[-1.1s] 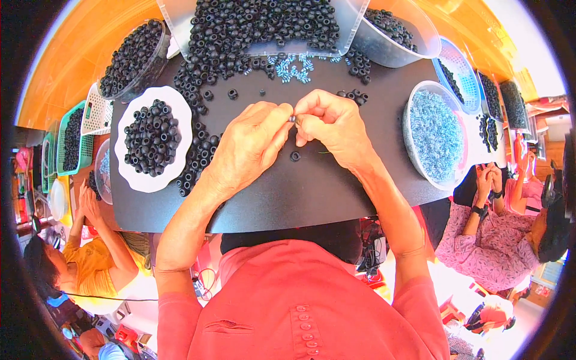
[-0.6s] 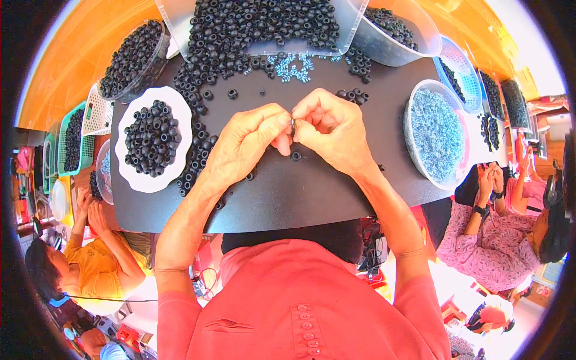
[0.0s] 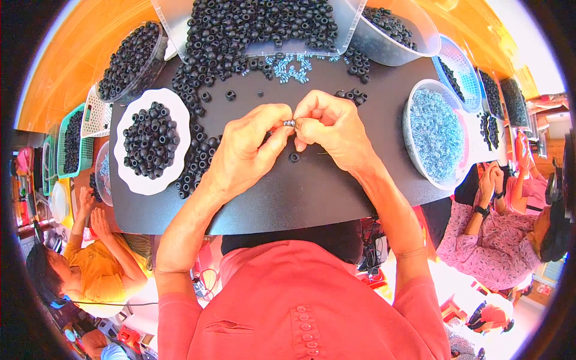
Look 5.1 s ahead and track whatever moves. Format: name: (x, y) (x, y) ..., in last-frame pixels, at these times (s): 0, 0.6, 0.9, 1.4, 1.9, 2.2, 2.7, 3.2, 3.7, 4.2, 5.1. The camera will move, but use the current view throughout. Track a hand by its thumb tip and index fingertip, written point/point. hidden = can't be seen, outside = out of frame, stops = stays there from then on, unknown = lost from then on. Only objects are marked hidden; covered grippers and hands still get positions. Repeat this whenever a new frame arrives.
small blue and black bead piece: (290, 123) (287, 119) (290, 118) (289, 119) (289, 118) (289, 123) (289, 118) (285, 114) (286, 117) (287, 120) (327, 104)
left hand: (283, 132)/(285, 118) (281, 126)/(283, 113) (285, 126)/(285, 121) (282, 129)/(285, 113) (283, 127)/(284, 126) (281, 117)/(285, 130) (284, 122)/(288, 117) (275, 113)/(283, 114) (280, 126)/(282, 109) (280, 129)/(283, 112) (262, 99)/(269, 102)
right hand: (298, 123)/(296, 121) (294, 122)/(292, 112) (294, 122)/(294, 116) (298, 120)/(295, 116) (295, 123)/(297, 117) (292, 125)/(294, 119) (296, 121)/(298, 116) (291, 121)/(290, 113) (293, 121)/(291, 109) (294, 119)/(293, 111) (346, 113)/(346, 100)

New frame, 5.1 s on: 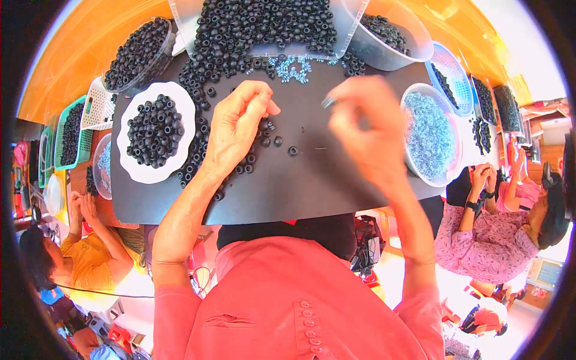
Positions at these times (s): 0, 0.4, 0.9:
small blue and black bead piece: (328, 102) (329, 72) hidden
right hand: (344, 109)/(345, 97) (324, 144)/(324, 138) (321, 147)/(320, 141)

